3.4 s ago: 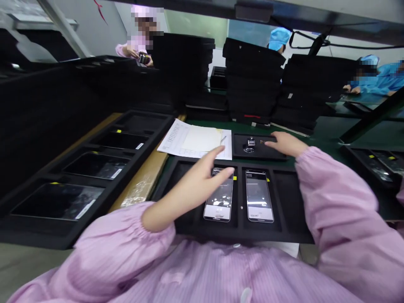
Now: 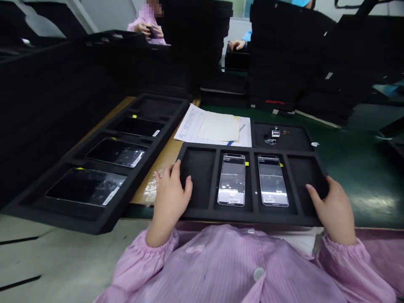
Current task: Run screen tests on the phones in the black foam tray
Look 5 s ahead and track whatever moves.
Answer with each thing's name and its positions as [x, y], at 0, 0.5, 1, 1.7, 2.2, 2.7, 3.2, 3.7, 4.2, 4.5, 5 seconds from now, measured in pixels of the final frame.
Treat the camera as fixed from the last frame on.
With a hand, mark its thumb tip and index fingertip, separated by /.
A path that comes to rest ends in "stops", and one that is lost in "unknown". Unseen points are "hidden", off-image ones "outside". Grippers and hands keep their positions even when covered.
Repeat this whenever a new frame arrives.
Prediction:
left hand: [188, 176]/[179, 161] [189, 175]/[179, 161] [189, 175]/[179, 161] [189, 175]/[180, 161] [189, 174]/[181, 160] [217, 182]/[218, 169] [217, 182]/[218, 169] [217, 185]/[219, 168] [227, 191]/[229, 180] [224, 189]/[221, 166] [223, 186]/[218, 164]
right hand: [309, 186]/[327, 176] [309, 185]/[327, 176] [308, 185]/[327, 176] [309, 185]/[325, 176] [310, 185]/[325, 175] [284, 195]/[277, 184] [285, 192]/[282, 177] [283, 191]/[284, 177] [282, 191]/[281, 179] stops

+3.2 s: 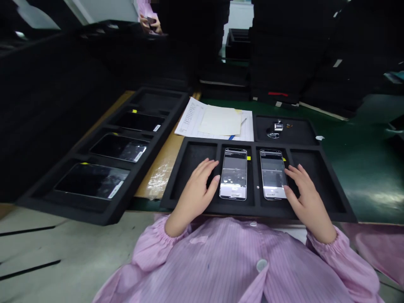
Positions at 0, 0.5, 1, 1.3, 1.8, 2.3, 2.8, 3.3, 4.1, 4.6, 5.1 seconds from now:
left hand: [218, 177]/[219, 164] [218, 179]/[219, 162] [228, 186]/[230, 174] [225, 184]/[221, 160] [223, 180]/[219, 158] [223, 180]/[220, 160] [221, 179]/[219, 160] [221, 179]/[219, 159] [226, 185]/[230, 172] [232, 212]/[248, 200] [223, 182]/[221, 158]

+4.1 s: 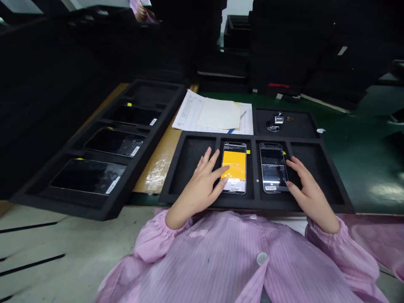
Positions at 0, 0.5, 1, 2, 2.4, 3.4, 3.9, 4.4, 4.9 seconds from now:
left hand: [226, 179]/[229, 167] [232, 206]/[247, 194] [222, 176]/[220, 152] [226, 186]/[235, 172] [230, 194]/[240, 189] [225, 181]/[234, 168] [229, 199]/[242, 191] [229, 196]/[239, 189] [226, 193]/[237, 185]

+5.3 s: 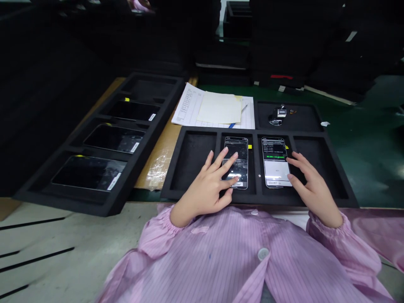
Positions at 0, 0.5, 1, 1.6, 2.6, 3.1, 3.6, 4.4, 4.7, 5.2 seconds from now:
smartphone with yellow tab: [276, 162] [276, 162] [276, 162] [276, 162] [276, 162] [276, 162] [276, 162] [276, 162] [280, 160] [289, 152]
smartphone with yellow tab: [235, 162] [235, 162] [235, 162] [235, 162] [235, 163] [245, 162] [255, 142] [243, 163] [238, 163] [238, 163]
small metal plug: hidden hidden hidden hidden hidden hidden hidden [322, 165] [321, 168] [320, 175]
left hand: [230, 189]/[240, 183] [230, 191]/[243, 184] [227, 184]/[241, 164] [225, 173]/[227, 147] [230, 152]/[228, 133] [243, 155]/[234, 141] [266, 164]/[249, 142] [248, 166]/[243, 140] [280, 176]/[273, 148] [292, 162]/[287, 138]
right hand: [289, 174]/[286, 160] [289, 174]/[286, 161] [289, 174]/[285, 160] [289, 174]/[285, 161] [289, 175]/[285, 162] [290, 174]/[288, 162] [256, 195]/[251, 198] [323, 169]/[321, 176] [321, 172]/[318, 179] [330, 187]/[337, 195]

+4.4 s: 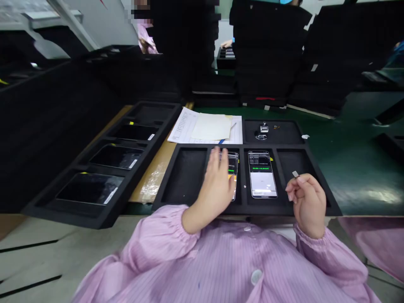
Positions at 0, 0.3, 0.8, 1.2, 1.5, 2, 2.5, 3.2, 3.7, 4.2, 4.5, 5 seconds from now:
smartphone with yellow tab: [261, 173] [264, 172] [270, 163] [273, 154] [253, 147] [261, 178] stops
small metal plug: [295, 174] [295, 177] [293, 183] [291, 188] [290, 193] hidden hidden [279, 136] stops
left hand: [233, 178]/[229, 154] [264, 187]/[257, 160] [272, 173]/[267, 151] [278, 173]/[263, 146] [260, 162]/[248, 142] [260, 179]/[254, 153] [187, 187]/[189, 192] [195, 184]/[197, 179] [215, 191]/[220, 189] [217, 193]/[226, 182] [214, 185]/[216, 164] [210, 182]/[219, 165]
right hand: [298, 178]/[298, 185] [296, 181]/[295, 188] [305, 195]/[312, 203] [278, 193]/[282, 204] [293, 193]/[300, 203] [283, 127]/[285, 133] [275, 128]/[277, 125] [289, 181]/[284, 171] [275, 189]/[268, 189] [273, 194]/[264, 190] [278, 181]/[274, 171] [282, 180]/[278, 170]

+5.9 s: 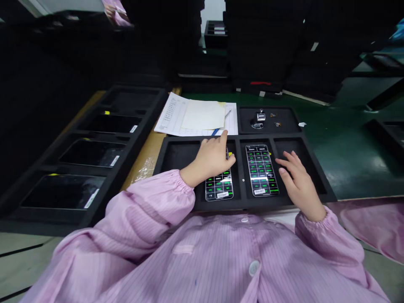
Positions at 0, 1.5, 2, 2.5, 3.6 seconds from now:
left hand: [232, 154]/[227, 131] [231, 164]/[225, 133] [230, 164]/[228, 134] [230, 164]/[227, 134] [229, 173]/[227, 135]
right hand: [280, 169]/[274, 161] [272, 171]/[267, 167] [271, 174]/[267, 167] [271, 173]/[266, 167] [273, 176]/[263, 173]

